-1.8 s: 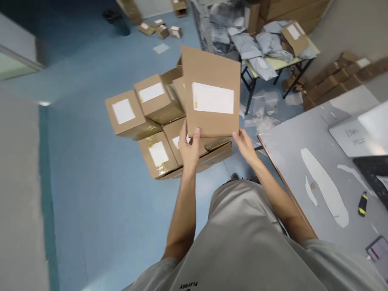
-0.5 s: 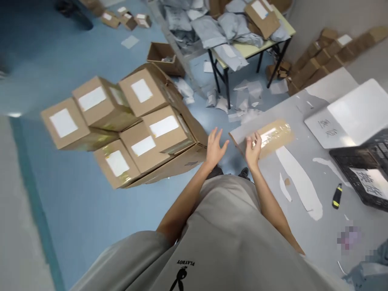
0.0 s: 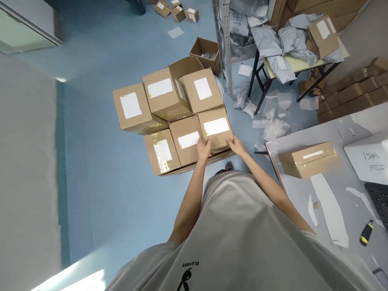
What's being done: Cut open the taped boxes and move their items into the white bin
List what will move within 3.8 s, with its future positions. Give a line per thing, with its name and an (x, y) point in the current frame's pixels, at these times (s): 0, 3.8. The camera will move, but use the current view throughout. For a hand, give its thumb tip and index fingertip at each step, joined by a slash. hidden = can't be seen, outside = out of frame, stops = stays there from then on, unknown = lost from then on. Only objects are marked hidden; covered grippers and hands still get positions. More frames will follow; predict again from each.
small taped cardboard box: (216, 129) (317, 186)
large taped cardboard box: (202, 91) (327, 209)
left hand: (212, 137)/(207, 136) (313, 228)/(320, 225)
right hand: (223, 137)/(226, 132) (340, 235)/(330, 226)

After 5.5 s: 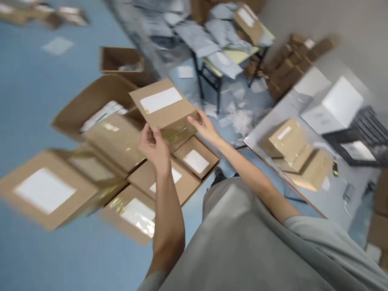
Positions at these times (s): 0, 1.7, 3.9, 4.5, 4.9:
long taped cardboard box with white labels: (285, 141) (283, 135) (290, 125) (294, 163) (289, 162)
large taped cardboard box: (314, 170) (314, 170) (325, 143) stops
cardboard box with yellow tape and white label: (165, 112) (319, 187) (337, 156) stops
left hand: (158, 128)/(151, 122) (277, 141)/(269, 134) (281, 136)/(275, 117) (279, 169)/(291, 154) (281, 169)/(275, 148)
right hand: (199, 112)/(200, 103) (324, 196)/(319, 197) (320, 159)/(326, 156) (298, 179)/(300, 169) (296, 180)/(297, 173)

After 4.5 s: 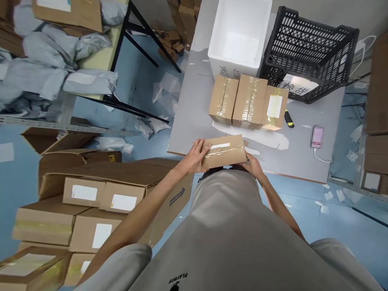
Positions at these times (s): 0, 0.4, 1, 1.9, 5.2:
long taped cardboard box with white labels: (223, 151) (223, 150) (223, 150) (227, 149) (232, 147)
left hand: (207, 169)/(211, 145) (210, 167)/(198, 143) (205, 158)/(203, 149) (199, 157)/(204, 155) (214, 160)/(214, 154)
right hand: (239, 163)/(239, 150) (240, 163)/(243, 153) (237, 165)/(244, 159) (250, 166)/(250, 158) (250, 161)/(251, 155)

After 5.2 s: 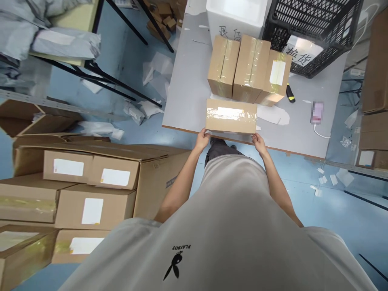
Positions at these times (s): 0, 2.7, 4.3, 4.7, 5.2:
long taped cardboard box with white labels: (231, 119) (229, 121) (241, 116) (227, 115) (222, 115)
left hand: (212, 132)/(212, 127) (210, 112)/(204, 112) (219, 104)/(219, 109) (203, 114)/(202, 112) (201, 110)/(198, 113)

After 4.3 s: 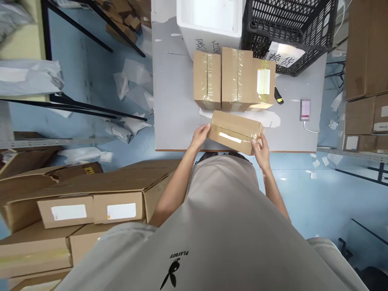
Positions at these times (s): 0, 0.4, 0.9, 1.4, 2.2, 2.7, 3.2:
long taped cardboard box with white labels: (235, 133) (221, 133) (217, 134) (232, 132) (219, 132) (239, 134) (232, 133)
left hand: (211, 123)/(212, 126) (198, 137)/(196, 133) (195, 133)/(193, 136) (211, 129)/(205, 127) (203, 133)/(200, 132) (212, 131)/(210, 132) (212, 133)/(209, 130)
right hand: (252, 140)/(259, 131) (243, 132)/(240, 126) (238, 130)/(236, 131) (262, 131)/(263, 130) (232, 131)/(233, 130) (266, 128)/(265, 126) (257, 129)/(251, 129)

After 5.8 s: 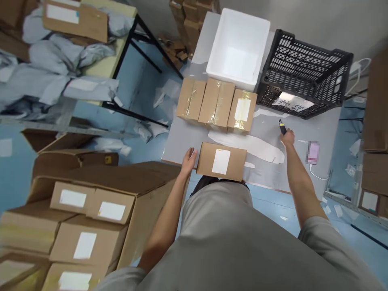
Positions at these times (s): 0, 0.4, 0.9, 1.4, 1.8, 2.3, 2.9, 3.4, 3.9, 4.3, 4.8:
black and yellow utility knife: (283, 128) (278, 133) (249, 172) (249, 164) (246, 159) (205, 168) (200, 166) (200, 166) (198, 165) (197, 164) (211, 167)
left hand: (196, 148)/(193, 146) (197, 162)/(196, 160) (199, 162)/(201, 166) (193, 157)/(193, 152) (198, 163)/(197, 158) (196, 168)/(200, 156) (195, 168)/(200, 154) (196, 167)/(201, 153) (196, 167)/(201, 153) (196, 167)/(200, 153) (199, 167)/(203, 154)
right hand: (279, 127)/(278, 129) (274, 139)/(277, 138) (244, 176)/(245, 175) (242, 167)/(245, 169) (243, 164)/(245, 165) (206, 171)/(213, 165) (202, 169)/(210, 165) (204, 168)/(211, 164) (204, 168)/(210, 163) (203, 167)/(208, 162) (220, 168)/(222, 166)

